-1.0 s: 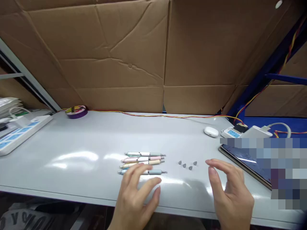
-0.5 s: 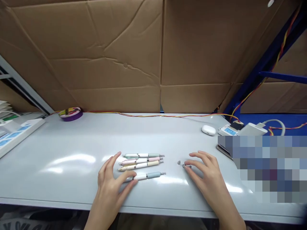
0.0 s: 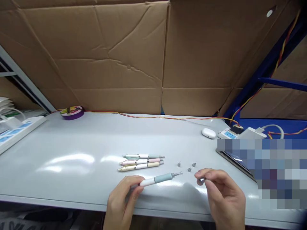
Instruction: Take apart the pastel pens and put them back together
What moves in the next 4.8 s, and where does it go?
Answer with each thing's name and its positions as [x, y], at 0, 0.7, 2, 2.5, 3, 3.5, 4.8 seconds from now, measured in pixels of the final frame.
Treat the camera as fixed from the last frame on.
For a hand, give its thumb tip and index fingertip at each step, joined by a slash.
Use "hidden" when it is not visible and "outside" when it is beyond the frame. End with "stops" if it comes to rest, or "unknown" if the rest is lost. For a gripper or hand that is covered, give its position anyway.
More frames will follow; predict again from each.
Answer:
blue and white pen: [153, 181] [155, 180] [154, 189] [153, 188] [154, 188] [139, 193] hidden
silver cone pen tip: [200, 181] [186, 168] [177, 182] [176, 179] [176, 179] [171, 183] hidden
left hand: [139, 185]/[143, 185] [143, 186]/[148, 183] [152, 191]/[148, 192] [151, 190]/[147, 191] [151, 190]/[147, 190] [89, 212]/[114, 201] [141, 182]/[145, 172]
right hand: [201, 177]/[201, 180] [188, 170]/[185, 165] [175, 176]/[174, 188] [176, 179]/[172, 182] [177, 177]/[173, 182] [170, 181]/[166, 185] unknown

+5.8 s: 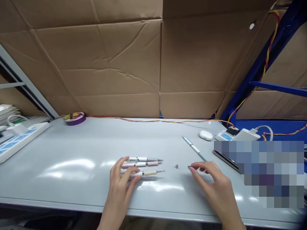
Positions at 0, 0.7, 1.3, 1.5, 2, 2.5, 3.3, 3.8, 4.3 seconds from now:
yellow and white pen: [141, 173] [141, 180] [142, 181] [143, 182] [143, 182] [143, 183] [143, 182] [143, 184] [143, 185]
silver cone pen tip: [177, 175] [162, 181] [164, 181] [165, 183] [165, 181] [166, 184] [163, 180] [164, 183] [164, 184]
left hand: [136, 174]/[140, 173] [140, 182]/[142, 181] [141, 180]/[146, 182] [143, 181]/[146, 184] [143, 181]/[147, 184] [143, 181]/[147, 184] [140, 179]/[145, 184] [141, 178]/[140, 191] [140, 179]/[139, 191]
right hand: [190, 170]/[189, 171] [167, 183]/[163, 185] [165, 182]/[163, 184] [165, 180]/[168, 194] [163, 181]/[162, 187] [163, 183]/[164, 192] [164, 181]/[166, 190] [164, 182]/[162, 189] [163, 187]/[160, 185]

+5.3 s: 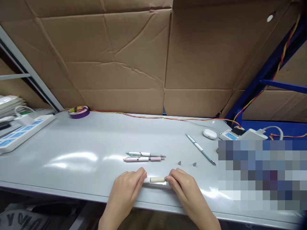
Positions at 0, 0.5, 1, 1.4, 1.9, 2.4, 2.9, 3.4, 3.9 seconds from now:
yellow and white pen: [146, 180] [146, 180] [146, 181] [146, 180] [146, 180] [146, 179] [157, 186] [154, 191] [153, 192]
silver cone pen tip: [166, 179] [167, 179] [166, 182] [166, 180] [166, 179] [166, 178] [178, 177] [171, 166] [171, 166]
left hand: [143, 173]/[141, 186] [143, 173]/[141, 185] [143, 175]/[141, 187] [144, 174]/[142, 186] [143, 172]/[142, 185] [143, 173]/[143, 185] [157, 189]/[157, 183] unknown
right hand: [167, 176]/[171, 189] [169, 181]/[165, 180] [166, 177]/[170, 193] [166, 178]/[166, 187] [166, 177]/[165, 185] [168, 178]/[164, 181] [170, 180]/[167, 186] [159, 178]/[156, 185] [158, 179]/[155, 187]

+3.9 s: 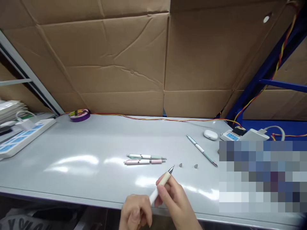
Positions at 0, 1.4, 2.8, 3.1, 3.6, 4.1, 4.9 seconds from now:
yellow and white pen: [154, 196] [198, 155] [202, 154] stops
pink and white pen: [144, 162] [144, 162] [147, 178] [147, 178] [147, 178] [147, 175] [148, 182]
silver cone pen tip: [172, 169] hidden [218, 170] stops
silver cone pen tip: [181, 165] [181, 165] [171, 176] [171, 175] [171, 175] [167, 167] [169, 182]
right hand: [159, 183]/[156, 190] [206, 162]/[204, 160] [174, 179]/[171, 178] [176, 179]/[173, 181] [176, 179]/[173, 183] [171, 170]/[167, 175] [176, 185]/[171, 190]

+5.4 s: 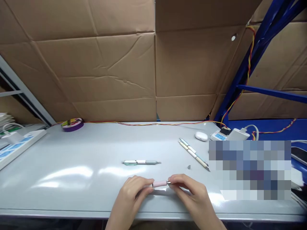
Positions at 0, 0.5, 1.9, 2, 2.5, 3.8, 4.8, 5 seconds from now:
pink and white pen: [149, 185] [148, 187] [149, 187] [148, 187] [149, 188] [147, 192] [147, 196] [149, 195]
silver cone pen tip: [169, 183] [168, 184] [167, 185] [167, 185] [168, 186] [169, 189] [169, 192] [172, 187]
left hand: [149, 187]/[153, 187] [149, 188]/[153, 187] [149, 188]/[156, 185] [149, 188]/[156, 186] [149, 189]/[155, 188] [148, 191]/[155, 192] [148, 198]/[155, 188] [147, 228]/[157, 202]
right hand: [172, 186]/[169, 187] [172, 187]/[169, 188] [168, 186]/[168, 191] [169, 185]/[168, 191] [170, 185]/[168, 189] [167, 190]/[166, 194] [165, 196]/[162, 193] [167, 189]/[165, 189]

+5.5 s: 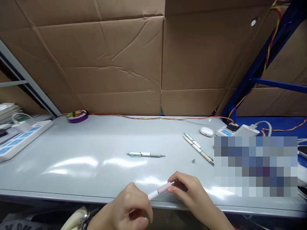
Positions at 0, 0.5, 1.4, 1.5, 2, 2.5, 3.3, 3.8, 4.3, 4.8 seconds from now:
pink and white pen: [153, 195] [157, 188] [181, 168] [194, 148] [194, 151] stops
green and white pen: [146, 155] [146, 155] [146, 155] [146, 155] [148, 142] [153, 176] [151, 177] [152, 179] stops
silver cone pen tip: [173, 183] [181, 180] hidden hidden hidden hidden [207, 167] stops
silver cone pen tip: [194, 161] [194, 161] [194, 161] [194, 161] [194, 161] [186, 169] [175, 177] [173, 179] stops
left hand: [147, 220]/[152, 228] [152, 219]/[161, 211] [152, 199]/[159, 180] [149, 182]/[156, 167] [144, 149]/[150, 144] [150, 173]/[153, 175] [150, 179]/[154, 177] [150, 181]/[156, 181] stops
right hand: [167, 185]/[170, 188] [177, 182]/[175, 182] [199, 172]/[191, 175] [210, 160]/[201, 158] [194, 162]/[191, 154] [187, 170]/[185, 171] [177, 179]/[174, 180] [173, 179]/[171, 180] [172, 180]/[168, 174] [172, 180]/[170, 178]

